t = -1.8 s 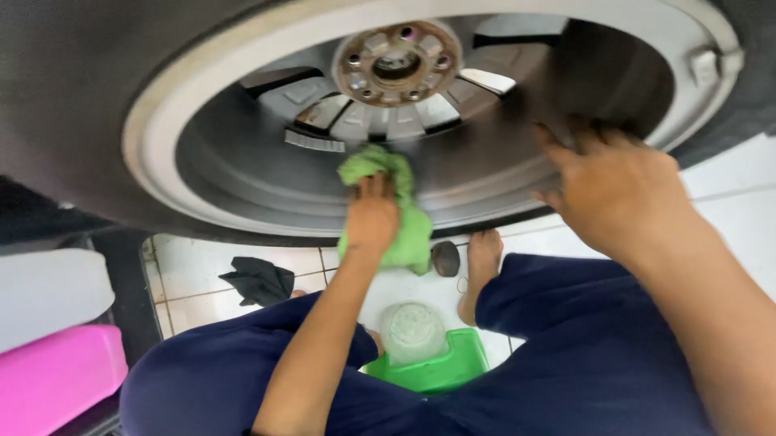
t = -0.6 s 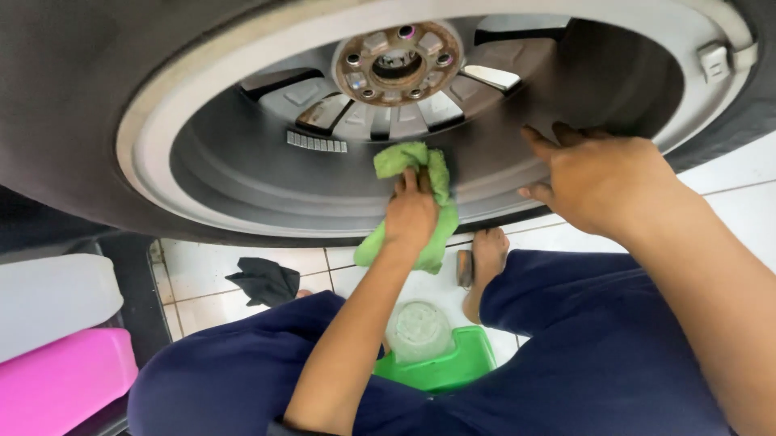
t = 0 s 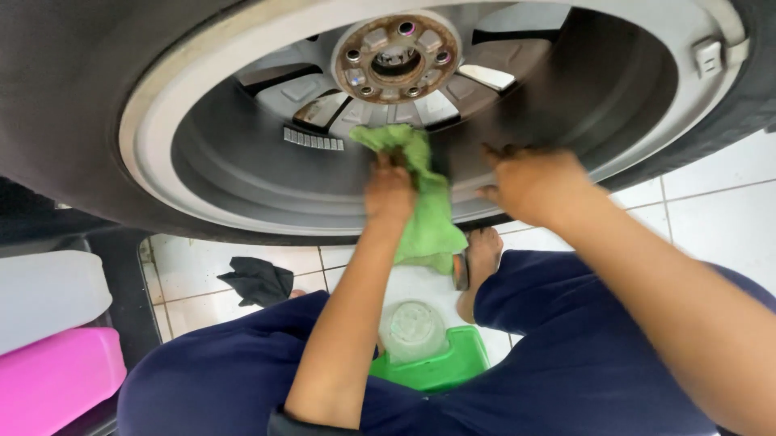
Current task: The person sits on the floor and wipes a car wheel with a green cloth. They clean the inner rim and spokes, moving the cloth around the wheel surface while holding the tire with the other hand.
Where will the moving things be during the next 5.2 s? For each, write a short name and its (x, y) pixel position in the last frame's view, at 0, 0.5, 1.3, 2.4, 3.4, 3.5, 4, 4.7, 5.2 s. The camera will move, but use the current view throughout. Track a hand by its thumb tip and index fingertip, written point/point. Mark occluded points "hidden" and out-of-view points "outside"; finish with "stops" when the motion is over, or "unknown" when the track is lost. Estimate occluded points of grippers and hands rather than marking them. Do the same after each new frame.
green cloth: (416, 199) (396, 192) (386, 190) (368, 147) (392, 116) (396, 125) (395, 120) (416, 109) (419, 111)
left hand: (406, 179)/(398, 162) (393, 177)/(377, 163) (193, 118)/outside (223, 133)/outside (206, 131)/outside (208, 132)/outside (204, 131)/outside (206, 133)/outside (204, 131)/outside
right hand: (487, 187)/(490, 154) (380, 203)/(401, 165) (360, 184)/(388, 145) (380, 125)/(365, 79) (376, 105)/(338, 68) (382, 125)/(346, 85) (380, 120)/(348, 80) (387, 132)/(358, 95) (412, 140)/(370, 103)

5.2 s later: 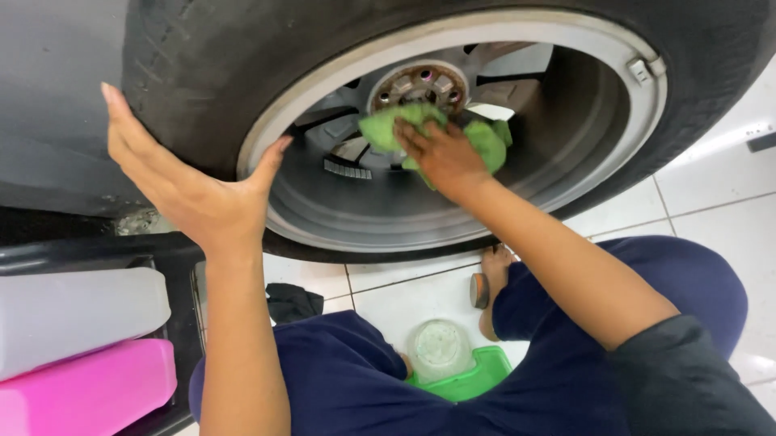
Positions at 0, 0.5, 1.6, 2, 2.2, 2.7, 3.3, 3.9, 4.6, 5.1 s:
green cloth: (436, 139) (429, 140) (440, 132) (451, 147) (460, 131) (459, 130) (462, 131) (455, 144) (447, 160) (422, 151)
right hand: (432, 164)/(396, 135) (447, 146)/(397, 114) (444, 128)/(417, 92) (445, 158)/(428, 125) (459, 136)/(442, 98) (468, 140)/(452, 99) (479, 138)/(462, 100) (451, 160)/(434, 125) (423, 179)/(406, 152) (405, 158)/(383, 125)

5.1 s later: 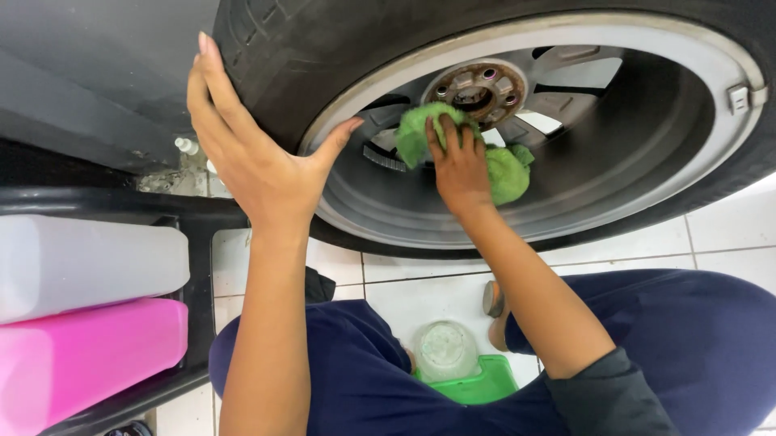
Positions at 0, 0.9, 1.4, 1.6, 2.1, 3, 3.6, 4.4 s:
green cloth: (463, 153) (429, 148) (405, 167) (410, 156) (398, 171) (421, 155) (408, 156) (412, 163)
right hand: (444, 158)/(429, 121) (413, 147)/(394, 102) (376, 130)/(362, 106) (403, 131)/(397, 102) (365, 127)/(352, 108) (409, 127)/(407, 95) (408, 139)/(407, 111) (407, 139)/(406, 122)

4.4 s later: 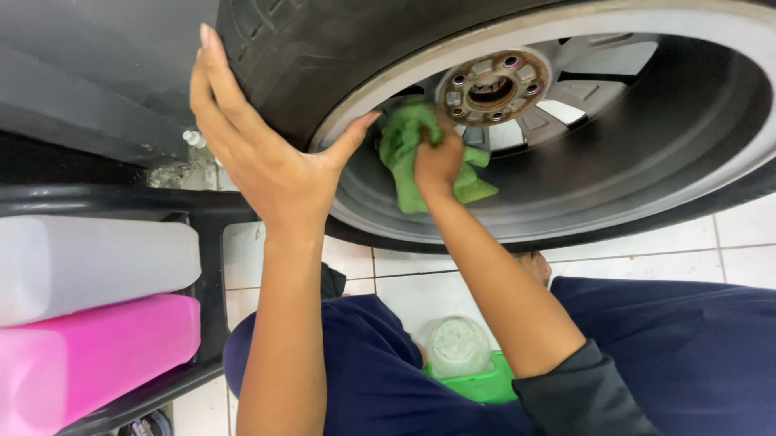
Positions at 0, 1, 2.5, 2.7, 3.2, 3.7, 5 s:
green cloth: (424, 157) (456, 200) (469, 213) (505, 202) (507, 213) (491, 199) (498, 206)
left hand: (378, 113)/(206, 48) (379, 114)/(211, 63) (379, 111)/(212, 65) (380, 110)/(213, 67) (379, 112)/(214, 66) (374, 115)/(207, 67) (486, 189)/(480, 206)
right hand: (419, 132)/(418, 115) (412, 221)/(408, 185) (424, 208)/(446, 192) (450, 192)/(471, 176) (449, 205)/(471, 187) (459, 190)/(466, 177) (488, 198)/(490, 191)

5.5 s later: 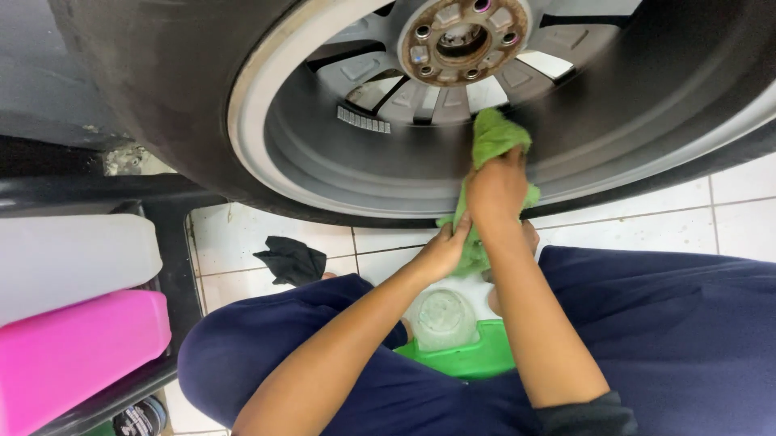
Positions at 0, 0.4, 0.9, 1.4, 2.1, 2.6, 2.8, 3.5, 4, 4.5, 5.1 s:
green cloth: (491, 182) (478, 216) (456, 201) (455, 189) (439, 190) (433, 195) (425, 208) (356, 198) (334, 203) (352, 185) (425, 198)
left hand: (465, 212)/(454, 223) (397, 219)/(423, 157) (332, 111)/(76, 29) (301, 82)/(73, 35) (304, 87)/(73, 29) (308, 78)/(96, 39) (314, 77)/(103, 38) (314, 80)/(111, 31) (311, 79)/(104, 35) (306, 81)/(86, 33) (314, 83)/(94, 35)
right hand: (473, 168)/(490, 155) (414, 180)/(441, 166) (407, 179)/(422, 161) (401, 158)/(422, 154) (406, 174)/(415, 150) (388, 180)/(405, 163) (398, 191)/(412, 169) (356, 156)/(368, 172) (333, 171)/(338, 163) (316, 134)/(331, 108) (384, 176)/(400, 156)

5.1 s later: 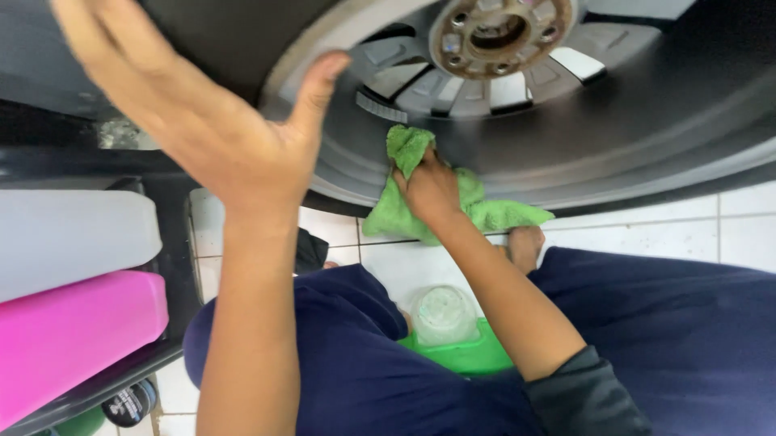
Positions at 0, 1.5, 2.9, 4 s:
green cloth: (434, 194) (630, 181) (587, 167) (562, 179)
left hand: (346, 66)/outside (327, 82)/outside (296, 80)/outside (292, 74)/outside
right hand: (394, 169)/(411, 148) (565, 168)/(569, 163) (585, 131)/(588, 121) (561, 149)/(562, 133)

